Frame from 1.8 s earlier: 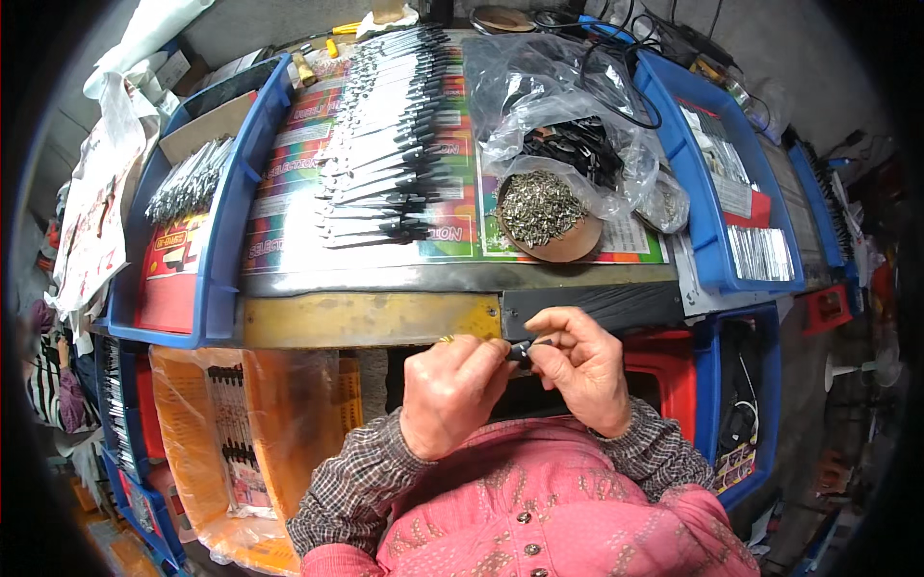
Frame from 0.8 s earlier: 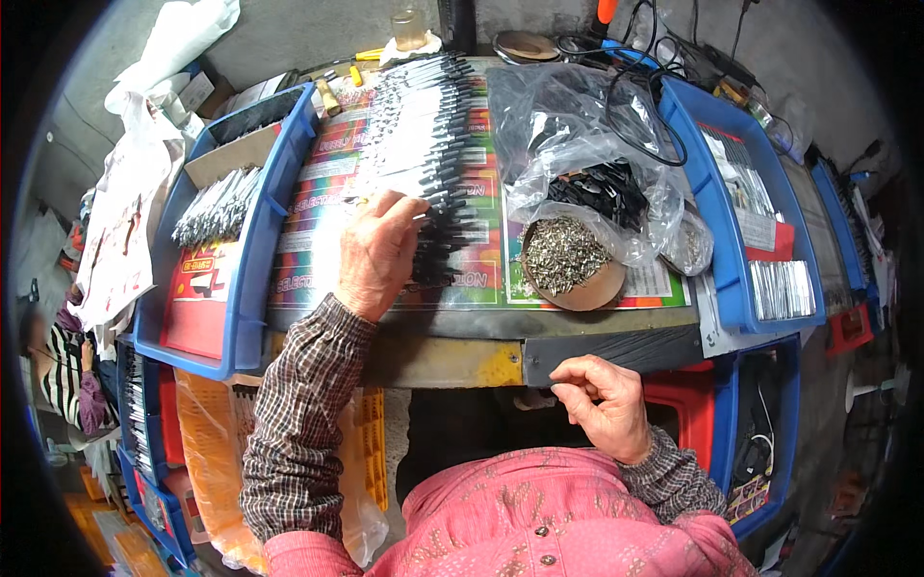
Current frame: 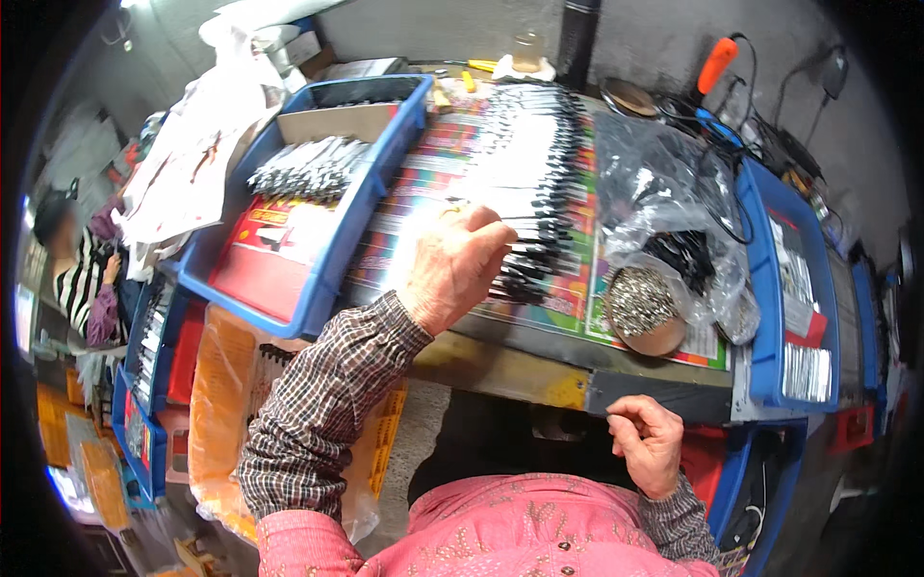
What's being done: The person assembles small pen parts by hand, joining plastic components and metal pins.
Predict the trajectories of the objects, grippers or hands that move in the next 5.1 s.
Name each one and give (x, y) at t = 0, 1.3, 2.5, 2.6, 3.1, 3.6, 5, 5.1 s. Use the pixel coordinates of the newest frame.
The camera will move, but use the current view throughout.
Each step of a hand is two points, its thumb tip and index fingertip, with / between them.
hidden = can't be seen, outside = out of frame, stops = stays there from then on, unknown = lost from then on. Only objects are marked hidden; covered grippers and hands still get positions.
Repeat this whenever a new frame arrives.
slim silver metal strip: hidden hidden (456, 199) (486, 233) (526, 287) (539, 316) (611, 420) (610, 426)
flat silver metal strip: hidden hidden hidden hidden hidden (768, 336) (631, 439) (628, 437)
left hand: (498, 247)/(507, 237) (345, 143)/(345, 143) (450, 237)/(450, 235) (476, 264)/(471, 267) (513, 311)/(525, 308) (539, 331)/(545, 329) (613, 428)/(614, 415) (616, 429)/(618, 415)

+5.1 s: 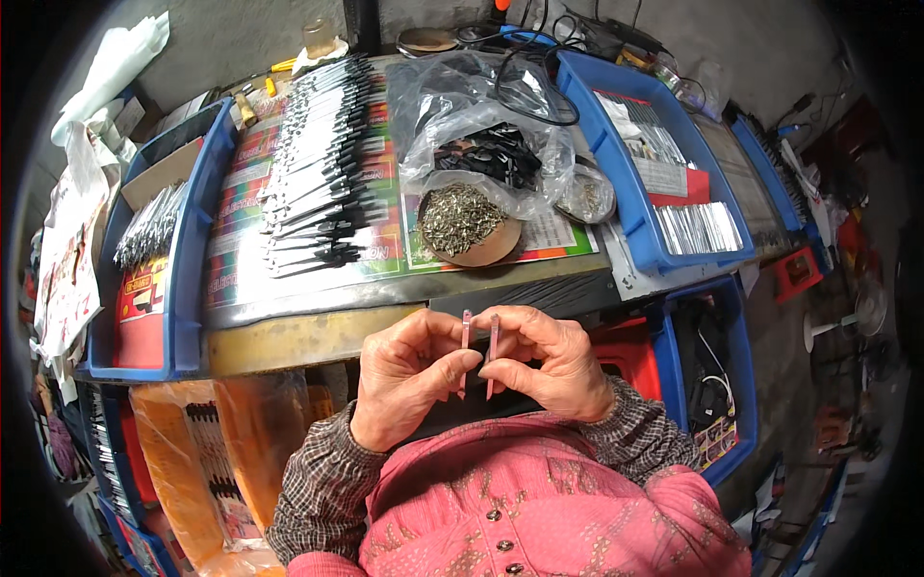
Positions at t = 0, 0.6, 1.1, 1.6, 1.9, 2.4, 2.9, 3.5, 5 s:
slim silver metal strip: (465, 352) (468, 361) (469, 365) (469, 367) (471, 393) (481, 333) (456, 330) (453, 332) (475, 378)
flat silver metal strip: (492, 356) (478, 364) (476, 367) (476, 368) (475, 394) (484, 335) (459, 333) (455, 335) (476, 379)
black plastic cap: hidden hidden hidden hidden hidden hidden hidden (515, 172) (492, 368)
left hand: (472, 352)/(470, 338) (469, 357)/(474, 349) (469, 357)/(476, 352) (470, 358)/(476, 355) (477, 393)/(484, 384) (479, 343)/(474, 330) (450, 342)/(449, 330) (448, 343)/(447, 329) (471, 383)/(475, 368)
right hand: (484, 368)/(474, 313) (472, 370)/(461, 318) (472, 373)/(457, 320) (474, 373)/(459, 321) (485, 374)/(478, 364) (485, 331)/(485, 320) (530, 183)/(523, 176) (520, 174)/(518, 164) (496, 354)/(488, 349)

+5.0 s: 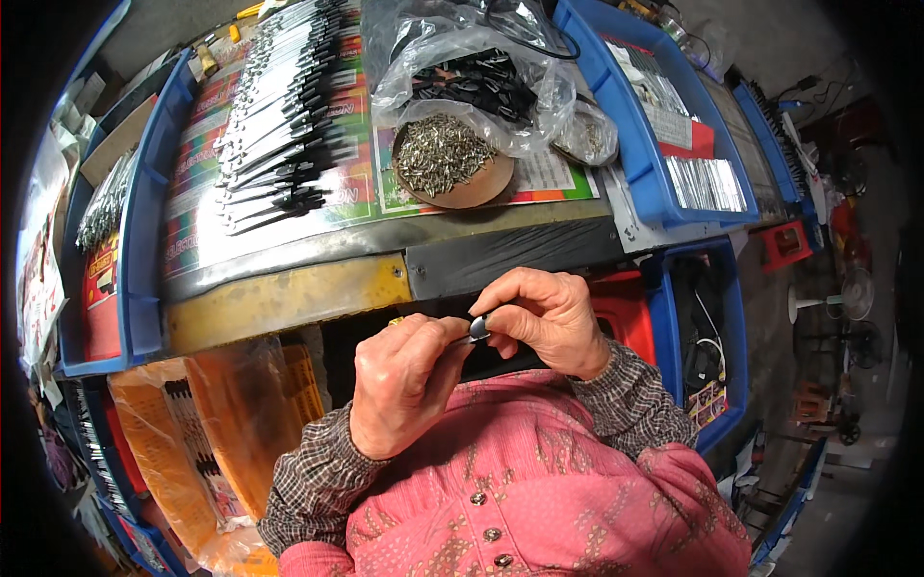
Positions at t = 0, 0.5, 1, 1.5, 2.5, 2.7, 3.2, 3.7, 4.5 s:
black plastic cap: (479, 329) (482, 340) (484, 354) (491, 373) (492, 362) (490, 359) (477, 325) (447, 309) (446, 312)
left hand: (456, 345)/(461, 329) (462, 356)/(464, 341) (463, 370)/(466, 354) (474, 384)/(473, 369) (475, 374)/(471, 359) (474, 370)/(471, 355) (458, 338)/(460, 321) (425, 325)/(421, 309) (427, 328)/(423, 315)
right hand: (485, 313)/(474, 306) (482, 348)/(473, 326) (482, 363)/(479, 342) (490, 380)/(485, 362) (489, 370)/(486, 350) (490, 367)/(486, 348) (492, 321)/(491, 290) (473, 222)/(471, 175) (487, 211)/(485, 195)

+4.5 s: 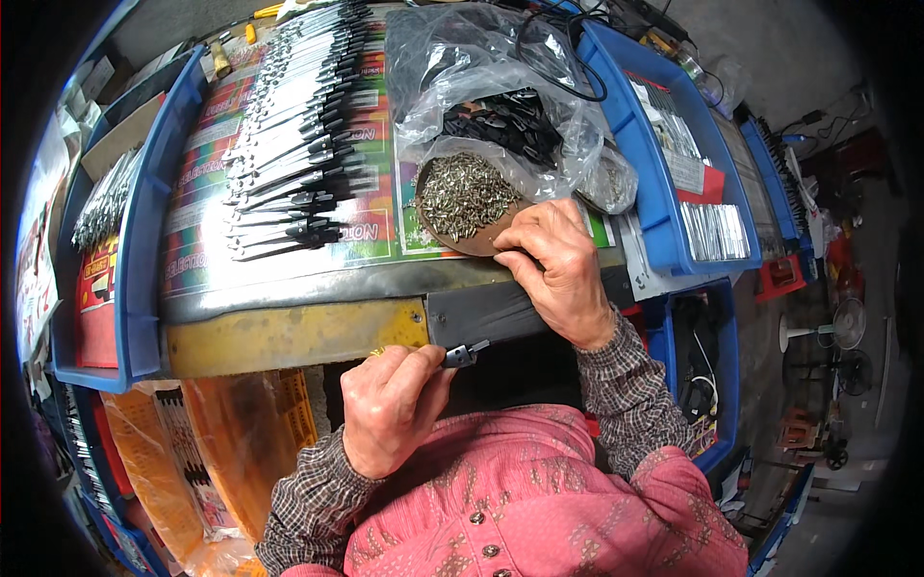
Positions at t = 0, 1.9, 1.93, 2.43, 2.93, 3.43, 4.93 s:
small metal pin: (497, 251) (474, 356) (474, 356) hidden hidden hidden hidden
small metal pin: hidden hidden hidden hidden (489, 250) (471, 353) hidden
right hand: (505, 254)/(506, 239) (481, 363)/(486, 339) (483, 355)/(489, 331) (498, 262)/(503, 229) (498, 252)/(503, 245) (478, 351)/(486, 340) (481, 381)/(474, 366)

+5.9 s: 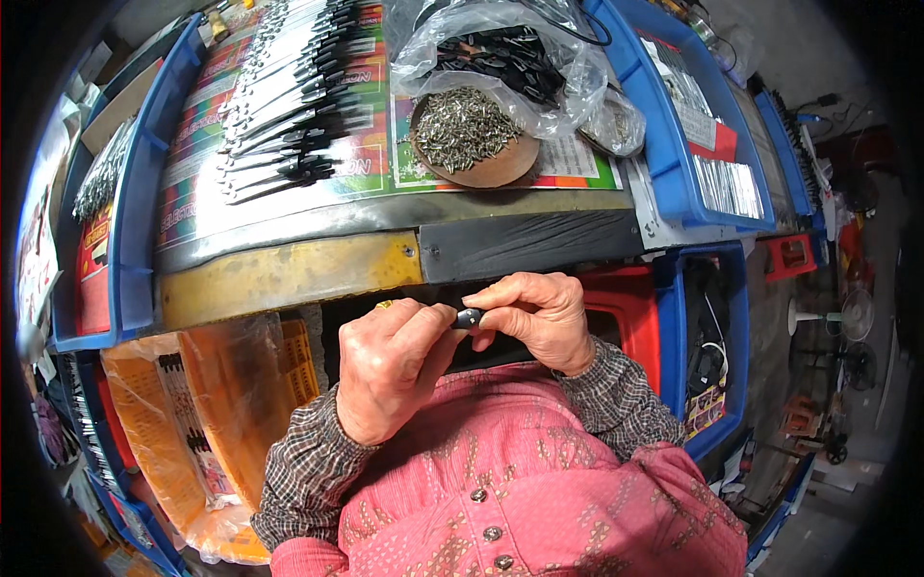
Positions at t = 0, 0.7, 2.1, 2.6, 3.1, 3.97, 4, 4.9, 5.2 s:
black plastic cap: (468, 317) (461, 310) (302, 140) hidden hidden hidden hidden hidden hidden
left hand: (447, 331)/(450, 317) (452, 325)/(450, 302) (282, 167)/(290, 146) (219, 185)/(219, 168) (112, 145)/(114, 145) (137, 144)/(129, 142) (136, 145)/(129, 142) (100, 135)/(98, 136) (126, 138)/(125, 134)
right hand: (481, 319)/(467, 300) (464, 294)/(462, 298) (470, 294)/(465, 274) (483, 292)/(477, 276) (487, 292)/(480, 280) (486, 297)/(482, 284) (487, 298)/(484, 284) (695, 167)/(694, 157) (670, 164)/(664, 143)

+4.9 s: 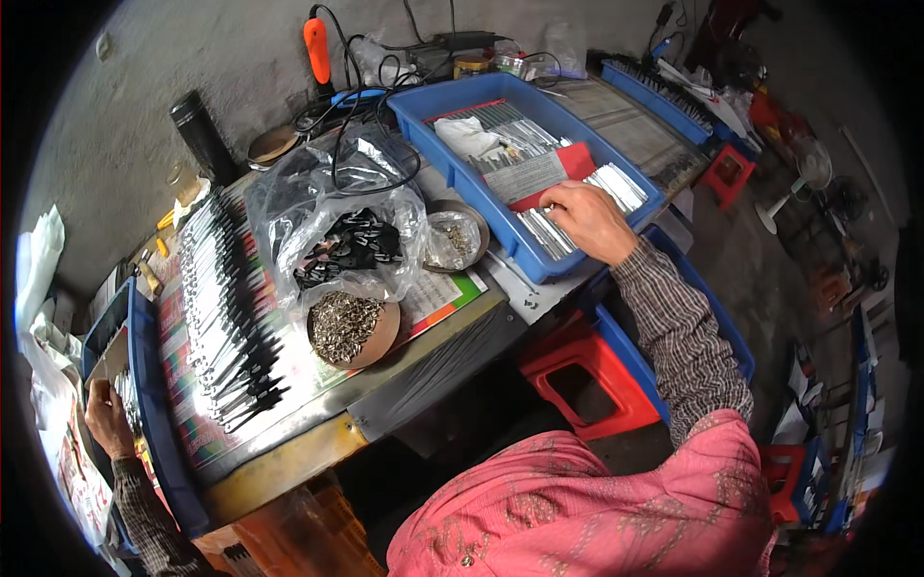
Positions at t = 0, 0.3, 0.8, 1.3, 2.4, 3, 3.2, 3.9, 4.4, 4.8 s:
slim silver metal strip: hidden (133, 378) (211, 396) (269, 417) (395, 456) (403, 453) (401, 452) (402, 453) (399, 453) (410, 477)
flat silver metal strip: hidden (531, 211) (536, 206) (549, 207) (408, 449) (412, 451) (410, 451) (412, 450) (407, 451) (414, 477)
left hand: (105, 386)/(104, 387) (133, 395)/(130, 392) (214, 415)/(212, 417) (273, 430)/(278, 428) (405, 453)/(395, 446) (406, 451)/(406, 451) (399, 453)/(402, 445) (398, 451)/(401, 442) (394, 445)/(401, 440) (421, 475)/(424, 468)
right hand: (552, 211)/(548, 202) (538, 218)/(525, 203) (539, 219)/(536, 201) (544, 214)/(552, 212) (411, 460)/(374, 421) (413, 462)/(375, 425) (414, 461)/(376, 426) (414, 460)/(377, 423) (409, 454)/(371, 415) (414, 456)/(406, 453)

